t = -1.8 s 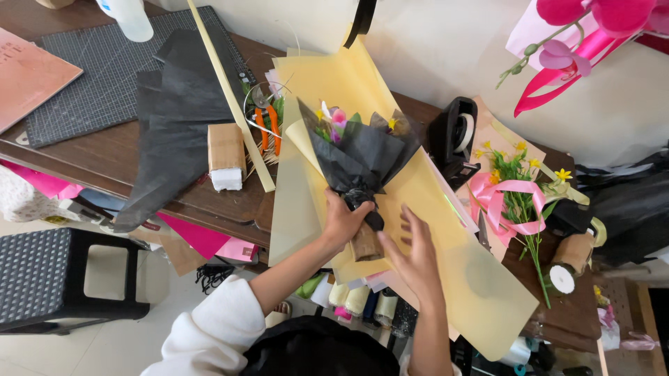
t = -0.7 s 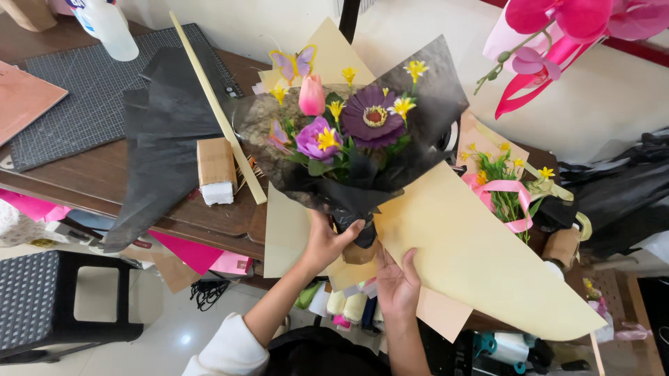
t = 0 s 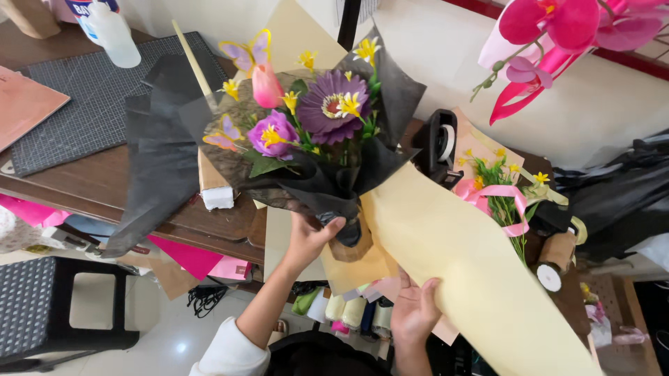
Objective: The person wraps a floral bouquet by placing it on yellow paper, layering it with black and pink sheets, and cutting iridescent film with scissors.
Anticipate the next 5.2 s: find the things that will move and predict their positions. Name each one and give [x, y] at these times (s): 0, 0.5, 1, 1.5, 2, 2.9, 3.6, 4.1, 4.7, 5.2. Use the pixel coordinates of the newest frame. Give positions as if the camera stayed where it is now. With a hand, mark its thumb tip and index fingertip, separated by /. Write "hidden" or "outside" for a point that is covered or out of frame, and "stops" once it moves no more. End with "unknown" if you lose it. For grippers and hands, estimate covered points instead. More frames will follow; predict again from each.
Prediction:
flower bouquet in black wrap: [311, 136] [298, 117] [348, 122] [423, 151] [402, 160] [398, 165] [410, 184] [411, 175] [384, 148] [368, 130]
pale yellow wrapping sheet: [423, 230] [378, 218] [361, 259] [359, 260] [354, 261] [369, 262] [372, 94] [347, 93] [311, 69] [283, 57]
left hand: [341, 223]/[331, 201] [333, 191]/[314, 177] [355, 206]/[351, 204] [371, 222]/[367, 192] [335, 172]/[357, 146] [366, 228]/[363, 178] [368, 231]/[360, 170] [378, 240]/[360, 172] [359, 208]/[362, 180] [367, 201]/[365, 168]
right hand: [435, 285]/[444, 264] [385, 309]/[394, 292] [452, 279]/[456, 194] [371, 237]/[383, 202] [373, 232]/[382, 201] [550, 106]/[549, 106] [389, 43]/[388, 48] [382, 38]/[390, 36] [516, 222]/[528, 176] [399, 212]/[407, 192]

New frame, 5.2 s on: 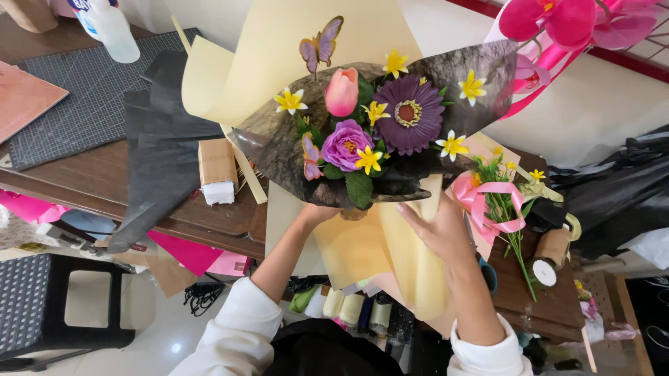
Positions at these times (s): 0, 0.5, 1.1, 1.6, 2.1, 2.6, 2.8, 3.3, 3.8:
flower bouquet in black wrap: [371, 131] [369, 124] [357, 117] [340, 108] [336, 107] [335, 96] [328, 92] [352, 103] [388, 109]
pale yellow wrapping sheet: [287, 57] [275, 53] [259, 44] [251, 24] [246, 25] [222, 10] [211, 11] [303, 8] [359, 7]
left hand: [370, 201]/[367, 167] [378, 195]/[370, 166] [364, 195]/[366, 173] [371, 197]/[360, 168] [370, 198]/[363, 174] [378, 199]/[371, 163] [382, 190]/[369, 160] [391, 194]/[377, 165] [374, 195]/[365, 166]
right hand: [402, 210]/[410, 191] [402, 199]/[423, 175] [398, 208]/[403, 204] [385, 189]/[396, 188] [360, 209]/[378, 194] [396, 192]/[392, 198] [377, 204]/[379, 210] [366, 202]/[390, 159] [367, 206]/[366, 191]

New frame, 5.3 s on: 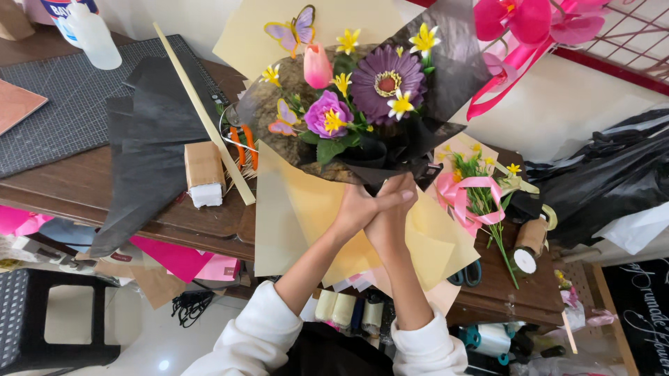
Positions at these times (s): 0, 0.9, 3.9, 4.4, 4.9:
flower bouquet in black wrap: [353, 104] [382, 107] [419, 126] [425, 156] [381, 133]
pale yellow wrapping sheet: [324, 23] [414, 25] [373, 21] [389, 35] [332, 35]
left hand: [416, 202]/[390, 168] [361, 184]/[346, 182] [380, 198]/[354, 169] [396, 224]/[379, 207] [365, 221]/[341, 200]
right hand: [358, 192]/[396, 165] [351, 262]/[345, 239] [481, 91]/[504, 19] unknown

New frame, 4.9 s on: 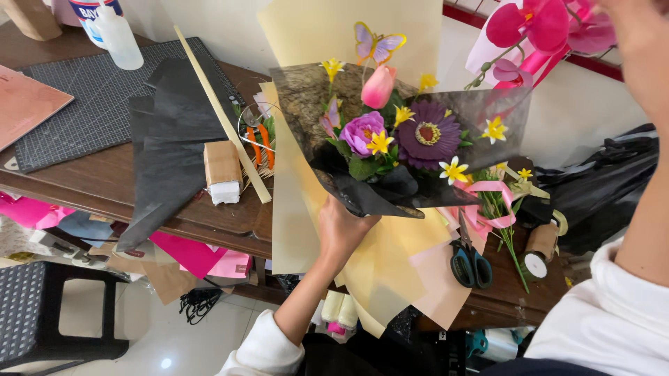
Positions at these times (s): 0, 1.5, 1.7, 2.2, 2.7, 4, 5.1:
flower bouquet in black wrap: [395, 134] [431, 127] [438, 127] [430, 127] [340, 89] [329, 102] [350, 112]
pale yellow wrapping sheet: [350, 37] [333, 26] [336, 21] [341, 47] [230, 23] [231, 34] [267, 35]
left hand: [378, 219]/[354, 198] [396, 178]/[368, 145] [396, 183]/[376, 154] [415, 197]/[386, 173] [354, 170]/[329, 155] [317, 162]/[318, 145] [351, 180]/[346, 167]

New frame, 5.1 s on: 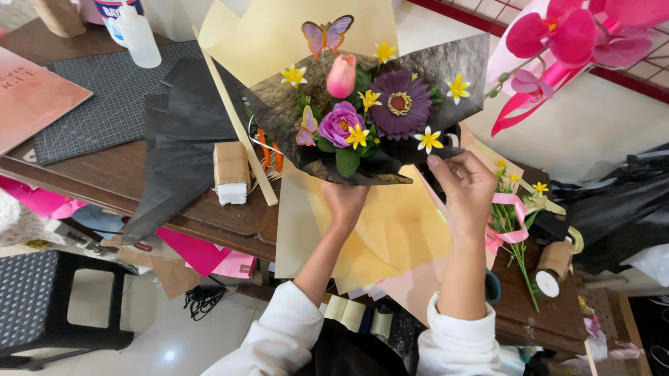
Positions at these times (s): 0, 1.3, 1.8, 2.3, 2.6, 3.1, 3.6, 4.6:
flower bouquet in black wrap: [366, 115] [201, 111] [188, 149] [181, 188] [191, 208] [192, 188] [199, 140] [274, 93]
pale yellow wrapping sheet: [287, 37] [323, 140] [303, 146] [272, 146] [273, 146] [279, 141] [297, 135] [365, 154]
left hand: [364, 183]/[359, 171] [362, 173]/[354, 147] [361, 180]/[348, 140] [347, 171]/[331, 130] [351, 175]/[329, 129] [342, 163]/[322, 117] [353, 167]/[341, 125] [396, 174]/[385, 159]
right hand: [433, 163]/[441, 162] [433, 245]/[443, 251] [464, 228]/[454, 223] [404, 268]/[404, 258] [407, 278]/[382, 270] [433, 283]/[399, 254] [399, 255]/[403, 253] [414, 245]/[409, 250]

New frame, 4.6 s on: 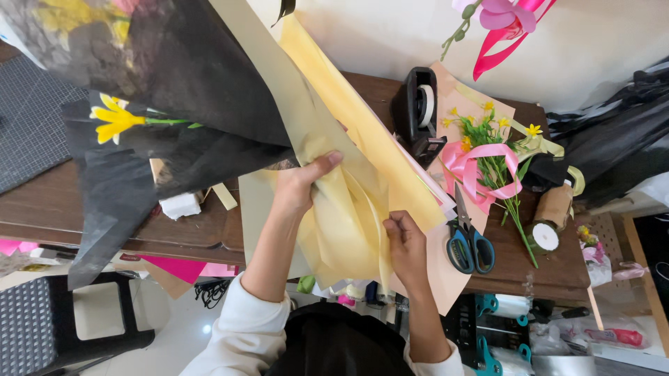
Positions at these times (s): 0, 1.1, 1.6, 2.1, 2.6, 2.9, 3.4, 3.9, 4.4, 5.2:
flower bouquet in black wrap: [167, 89] [354, 88] [391, 92] [414, 92] [419, 90] [407, 95] [393, 92] [381, 96] [371, 90] [359, 86]
pale yellow wrapping sheet: [314, 136] [348, 231] outside outside outside outside outside outside outside outside
left hand: [346, 160]/[334, 141] [333, 157]/[322, 135] [349, 163]/[331, 147] [365, 172]/[340, 149] [373, 171]/[358, 155] [371, 172]/[361, 149] [382, 179]/[363, 140] [363, 173]/[350, 159] [361, 173]/[347, 170] [355, 164]/[347, 181]
right hand: [389, 225]/[384, 232] [413, 215]/[428, 187] [512, 102]/[555, 77] [494, 63]/[510, 37] [484, 66]/[475, 49] [473, 68]/[452, 59] [466, 64]/[453, 48] [462, 53]/[448, 30] [657, 58]/[595, 66] [451, 215]/[438, 218]

